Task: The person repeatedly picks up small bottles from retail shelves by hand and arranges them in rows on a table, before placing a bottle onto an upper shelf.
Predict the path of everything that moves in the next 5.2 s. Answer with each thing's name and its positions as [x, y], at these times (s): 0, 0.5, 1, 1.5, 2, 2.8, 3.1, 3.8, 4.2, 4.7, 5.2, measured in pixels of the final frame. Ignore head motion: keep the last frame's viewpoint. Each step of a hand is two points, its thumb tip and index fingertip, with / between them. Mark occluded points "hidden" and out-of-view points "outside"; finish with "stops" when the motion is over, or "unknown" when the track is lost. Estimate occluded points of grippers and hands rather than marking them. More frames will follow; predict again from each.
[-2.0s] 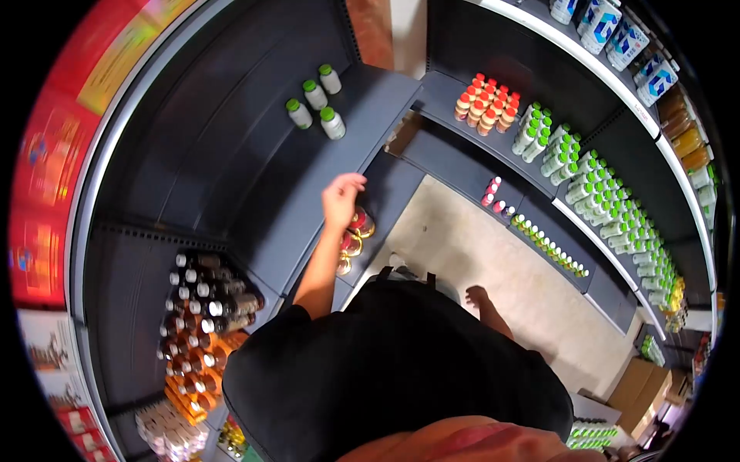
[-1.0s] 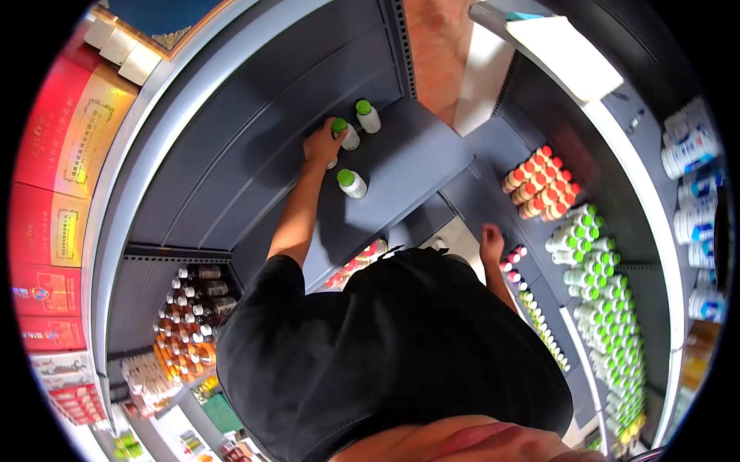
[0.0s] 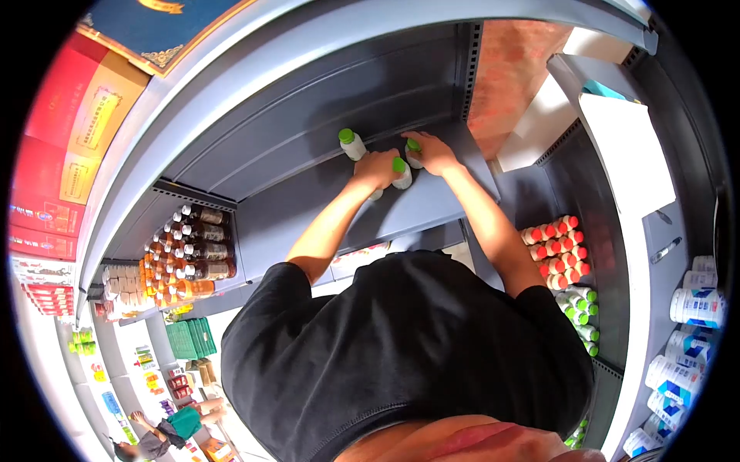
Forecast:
small white bottle with green cap: [400, 173] [416, 190] [448, 217] [390, 327] [369, 367] [331, 441] [321, 454] outside stops
left hand: [402, 175]/[394, 161] [425, 199]/[418, 179] [441, 235]/[446, 212] [378, 338]/[396, 331] [353, 375]/[369, 373] [321, 444]/[333, 448] [317, 458]/outside outside outside [352, 455]/[357, 451] [298, 372]/[303, 372]
right hand: [410, 151]/[406, 132] [411, 196]/[416, 178] [453, 225]/[456, 222] [399, 345]/[384, 340] [366, 391]/[353, 379] [322, 456]/[322, 449] outside outside outside outside [316, 437]/[320, 435]

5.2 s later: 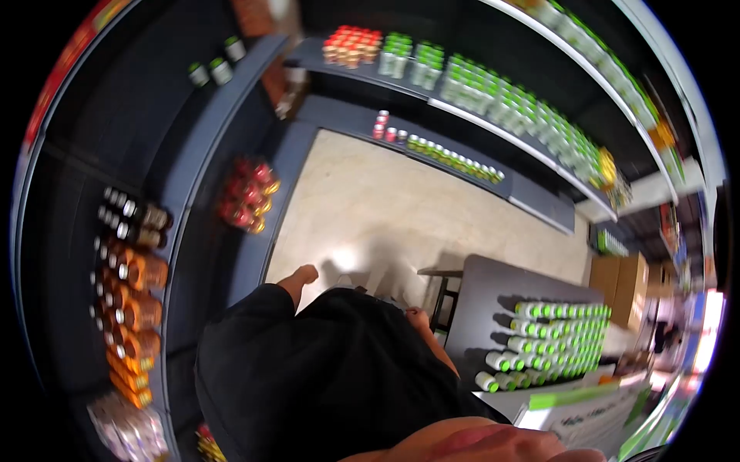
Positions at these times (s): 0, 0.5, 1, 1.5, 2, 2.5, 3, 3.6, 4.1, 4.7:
small white bottle with green cap: [221, 72] [221, 72] [221, 72] [221, 72] [221, 71] [238, 65] [312, 98] [389, 179] [382, 264] [444, 313]
left hand: [311, 282]/[315, 279] [296, 315]/[295, 315] [300, 233]/[302, 231] [276, 107]/[277, 101] [230, 63]/[211, 64] [242, 59]/[235, 57] [300, 92]/[313, 84] [376, 172]/[397, 175] [385, 249]/[394, 262] [455, 307]/[460, 318]
right hand: [407, 311]/[407, 309] [392, 264]/[392, 264] [371, 210]/[370, 211] [375, 163]/[374, 166] [286, 92]/[286, 89] [234, 56]/[237, 49] [306, 85]/[316, 84] [387, 168]/[398, 177] [385, 260]/[390, 271] [450, 308]/[454, 318]

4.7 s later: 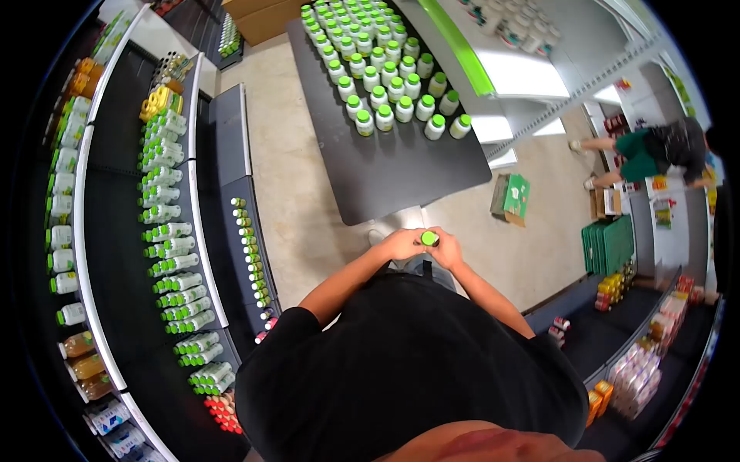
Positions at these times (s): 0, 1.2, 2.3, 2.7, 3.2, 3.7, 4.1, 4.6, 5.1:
small white bottle with green cap: [428, 240] [413, 128] hidden hidden hidden hidden hidden hidden hidden
left hand: [424, 249]/[430, 232] [400, 179]/[400, 181] [492, 329]/[488, 327] [486, 341]/[485, 339] [448, 383]/[447, 380] outside outside outside outside
right hand: [424, 245]/[430, 233] [414, 126]/[416, 112] outside outside outside outside [315, 455]/[311, 451] outside outside

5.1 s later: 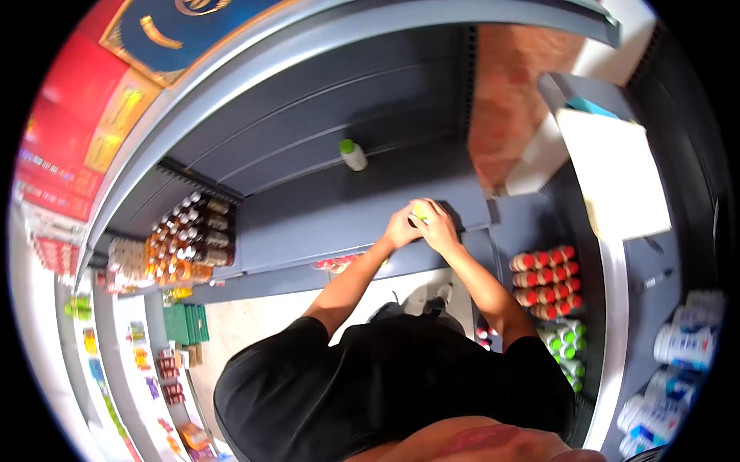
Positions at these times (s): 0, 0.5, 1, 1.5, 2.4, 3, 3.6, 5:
small white bottle with green cap: [417, 217] [405, 320] [388, 389] [384, 445] outside outside stops
left hand: [429, 230]/[424, 209] [406, 337]/[397, 322] [394, 406]/[384, 393] [390, 456]/[377, 449] outside outside outside [349, 396]/[350, 394]
right hand: [415, 217]/[416, 203] [397, 317]/[403, 310] [378, 404]/[382, 388] [377, 457]/[375, 448] outside outside outside [447, 413]/[447, 415]

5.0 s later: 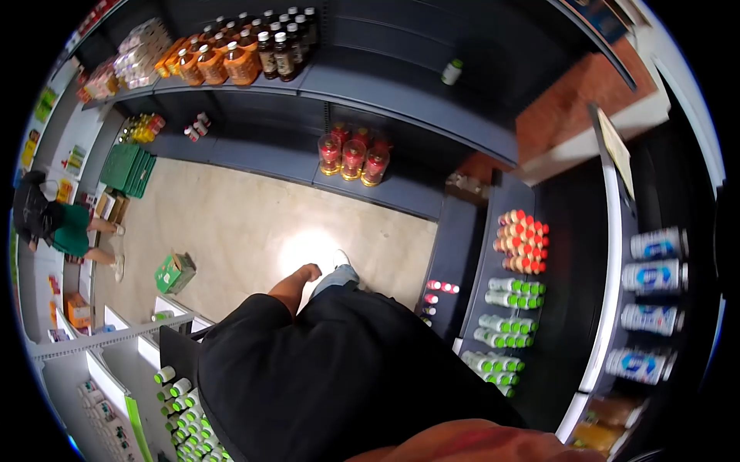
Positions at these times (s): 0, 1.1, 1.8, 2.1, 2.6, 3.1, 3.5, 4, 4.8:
small white bottle with green cap: [452, 72] [452, 72] [424, 76] [401, 90] [404, 96] [365, 175] [320, 216] [295, 289] [227, 396]
left hand: [323, 272]/[323, 273] [310, 244]/[312, 244] [356, 153]/[351, 151] [408, 88]/[397, 67] [411, 96]/[400, 84] [374, 178]/[359, 175] [331, 221]/[315, 221] [305, 294]/[292, 295] [224, 398]/[222, 411]
right hand: [420, 323]/[419, 326] [442, 87]/[450, 79] [419, 64]/[425, 64] [398, 83]/[399, 77] [401, 88]/[400, 85] [359, 160]/[366, 158] [308, 207]/[320, 209] [286, 297]/[286, 292] [222, 399]/[220, 407]

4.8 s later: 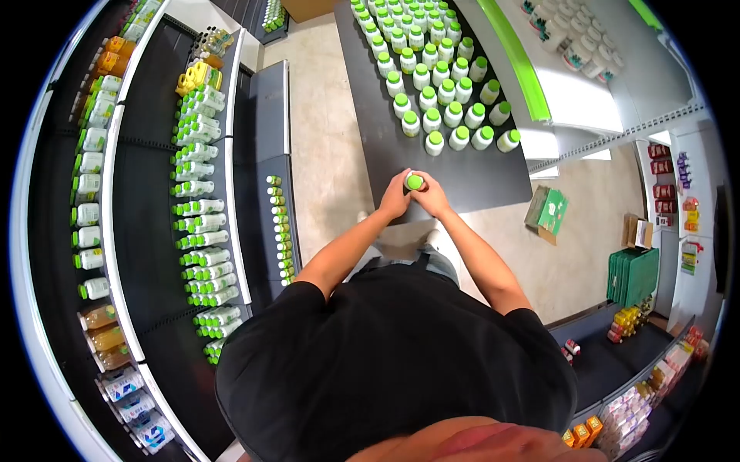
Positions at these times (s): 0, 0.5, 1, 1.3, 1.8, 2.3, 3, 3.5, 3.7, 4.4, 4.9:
small white bottle with green cap: [414, 184] [416, 144] [417, 145] [417, 145] [417, 145] hidden hidden hidden hidden hidden hidden
left hand: [413, 194]/[409, 171] [350, 200]/[354, 196] [274, 200]/[277, 201] [305, 178]/[311, 176] [263, 146]/[266, 147] [290, 82]/[295, 82] [281, 36]/[284, 38] outside outside outside outside
right hand: [413, 194]/[413, 175] [408, 144]/[423, 135] [350, 149]/[355, 145] [344, 175]/[347, 175] [337, 99]/[340, 101] [324, 59]/[327, 63] [339, 25]/[341, 31] [363, 25]/[358, 30] [360, 31]/[357, 36] [346, 1]/[347, 4] outside

